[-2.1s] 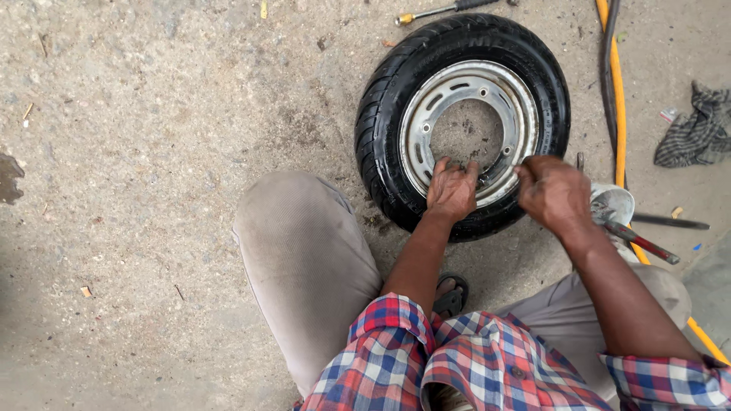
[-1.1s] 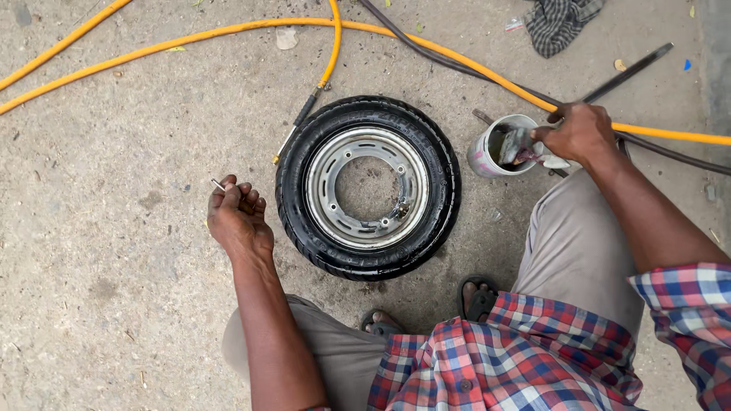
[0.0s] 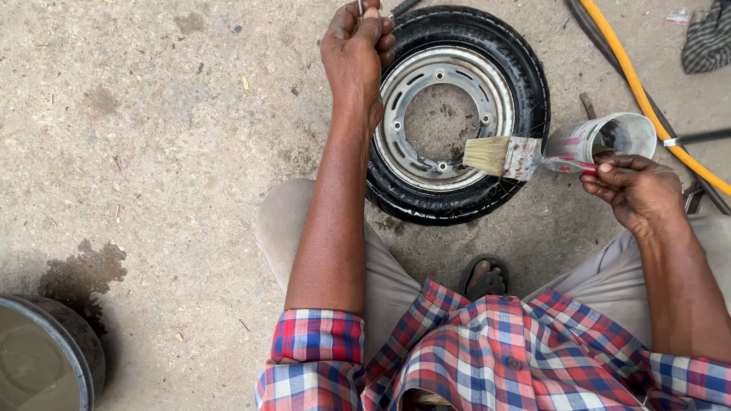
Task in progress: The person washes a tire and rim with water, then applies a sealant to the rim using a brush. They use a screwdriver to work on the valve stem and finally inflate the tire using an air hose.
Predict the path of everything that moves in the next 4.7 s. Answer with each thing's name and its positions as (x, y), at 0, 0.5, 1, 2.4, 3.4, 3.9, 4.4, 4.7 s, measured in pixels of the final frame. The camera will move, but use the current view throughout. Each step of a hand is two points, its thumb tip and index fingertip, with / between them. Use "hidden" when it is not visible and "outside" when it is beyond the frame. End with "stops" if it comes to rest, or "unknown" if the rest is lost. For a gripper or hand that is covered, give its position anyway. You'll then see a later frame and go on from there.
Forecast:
red-handled paintbrush: (537, 161) (535, 160) (533, 157) (529, 156) (699, 143) (661, 143) stops
small yellow-handled screwdriver: (362, 9) hidden hidden hidden (377, 2) (452, 71) (544, 144) outside
left hand: (373, 16)/(379, 4) (371, 24)/(377, 42) (368, 26)/(382, 51) (372, 31)/(384, 49) (392, 12)/(396, 3) (464, 59)/(464, 50) (450, 102)/(450, 112) (487, 169)/(478, 147)
right hand: (606, 166)/(606, 159) (598, 166)/(601, 161) (596, 163)/(599, 159) (592, 159)/(595, 155) outside (635, 144)/(665, 128) (553, 151)/(558, 137) outside

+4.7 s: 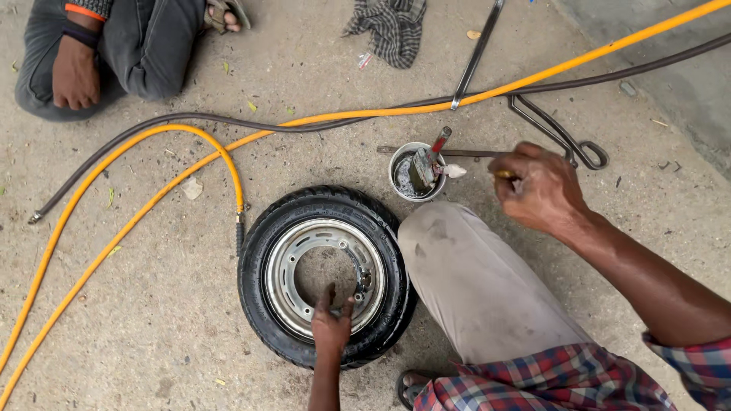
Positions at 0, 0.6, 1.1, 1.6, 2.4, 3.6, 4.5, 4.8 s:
small yellow-handled screwdriver: (504, 175) (391, 180) (352, 276) (353, 282) hidden hidden hidden hidden
left hand: (349, 295)/(333, 282) (362, 285)/(355, 283) (356, 290)/(349, 286) (355, 289)/(350, 281) (353, 291)/(349, 281) (342, 280)/(339, 276) (335, 275)/(330, 272) (347, 279)/(343, 278)
right hand: (495, 186)/(487, 180) (384, 199)/(384, 188) (351, 282)/(352, 274) (353, 287)/(357, 277) (362, 284)/(361, 280) (343, 278)/(343, 270) (345, 266)/(338, 248) (345, 275)/(344, 266)

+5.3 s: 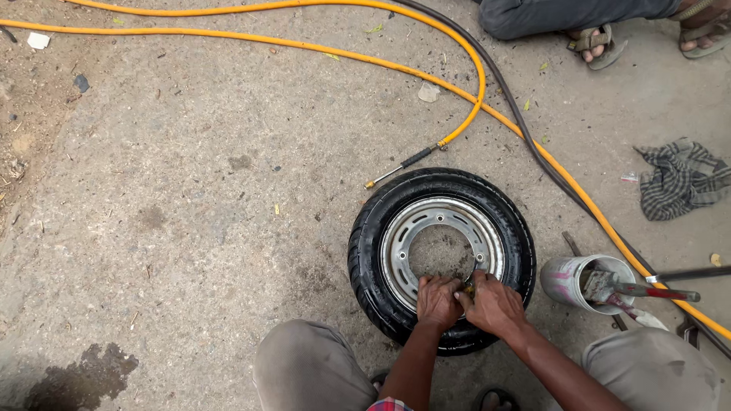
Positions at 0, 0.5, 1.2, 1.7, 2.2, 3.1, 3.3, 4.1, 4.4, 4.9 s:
small yellow-handled screwdriver: (466, 289) (468, 291) (471, 294) (705, 285) (672, 380) (614, 346) (603, 340) (499, 295) (491, 290) (487, 291)
left hand: (463, 296)/(461, 288) (466, 298)/(463, 290) (473, 298)/(468, 291) (470, 292)/(457, 283) (485, 308)/(475, 301) (487, 319)/(478, 313) (485, 318)/(475, 311) (476, 307)/(478, 292) (475, 299)/(484, 293) (479, 303)/(482, 298)
right hand: (469, 296)/(475, 285) (474, 299)/(473, 283) (490, 299)/(479, 286) (694, 302)/(704, 276) (659, 375)/(655, 375) (585, 321)/(587, 322) (593, 340)/(597, 349) (500, 301)/(497, 290) (492, 296)/(492, 281) (495, 301)/(492, 286)

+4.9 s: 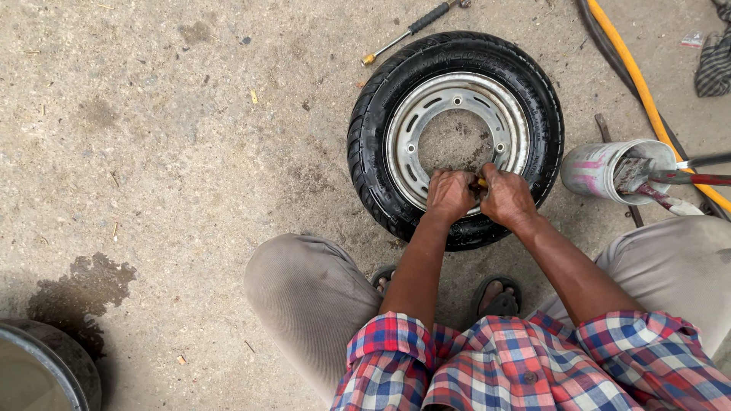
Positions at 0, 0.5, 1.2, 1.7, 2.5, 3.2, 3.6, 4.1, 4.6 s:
small yellow-handled screwdriver: (481, 183) (489, 181) (505, 172) (498, 176) (492, 177) (486, 176) (483, 181) hidden hidden
left hand: (471, 196)/(474, 191) (471, 191)/(477, 187) (470, 188)/(477, 187) (470, 190)/(478, 185) (473, 189)/(478, 183) (480, 187)/(480, 178) stops
right hand: (487, 193)/(486, 178) (488, 192)/(494, 178) (501, 180)/(502, 169) (497, 180)/(496, 173) (488, 182)/(494, 175) stops

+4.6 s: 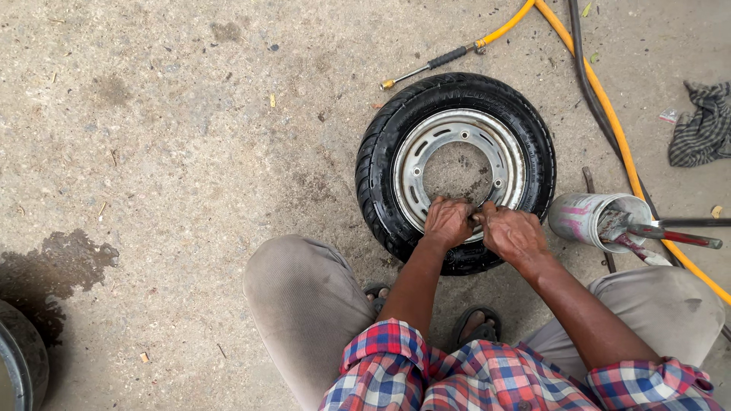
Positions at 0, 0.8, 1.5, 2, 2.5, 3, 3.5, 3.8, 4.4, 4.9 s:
black tire on silver rim: (457, 174) (457, 174) (457, 174) (457, 174) (457, 174) (457, 174) (457, 174) (455, 167) (436, 203) (414, 185)
left hand: (474, 222)/(475, 217) (473, 224)/(476, 218) (464, 225)/(469, 214) (470, 227)/(471, 221) (469, 222)/(467, 226) (464, 224)/(469, 219) (456, 127)/(446, 110) (320, 126)/(291, 99) (393, 287)/(334, 248) (426, 222)/(344, 206)
right hand: (479, 216)/(490, 216) (475, 221)/(491, 219) (492, 224)/(483, 212) (484, 228)/(486, 222) (481, 221)/(486, 222) (482, 217)/(489, 220) (544, 258)/(550, 251) (475, 217)/(478, 203) (433, 189)/(436, 196) (456, 117)/(455, 117)

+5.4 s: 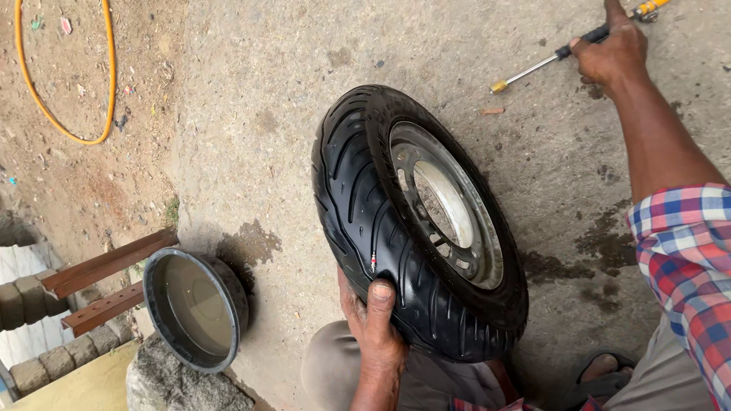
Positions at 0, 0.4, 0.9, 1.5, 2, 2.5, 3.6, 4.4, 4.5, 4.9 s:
black tire on silver rim: (420, 224) (402, 232) (392, 243) (393, 239) (389, 238) (383, 235) stops
yellow air hose with inflator nozzle: (588, 40) (599, 81) (551, 169) (501, 164) (493, 177) (482, 189) (480, 193) (483, 198) stops
left hand: (379, 287)/(351, 249) (336, 298)/(333, 253) (322, 305)/(332, 262) (327, 326)/(367, 284) (324, 319)/(360, 279) (315, 312)/(349, 271) (314, 313)/(342, 270) stops
right hand: (579, 44)/(610, 6) (612, 55)/(632, 53) (546, 140)/(544, 139) (524, 102)/(502, 129) (521, 116)/(501, 144) (494, 126)/(484, 154) (485, 138)/(484, 160) (496, 144)/(504, 175) stops

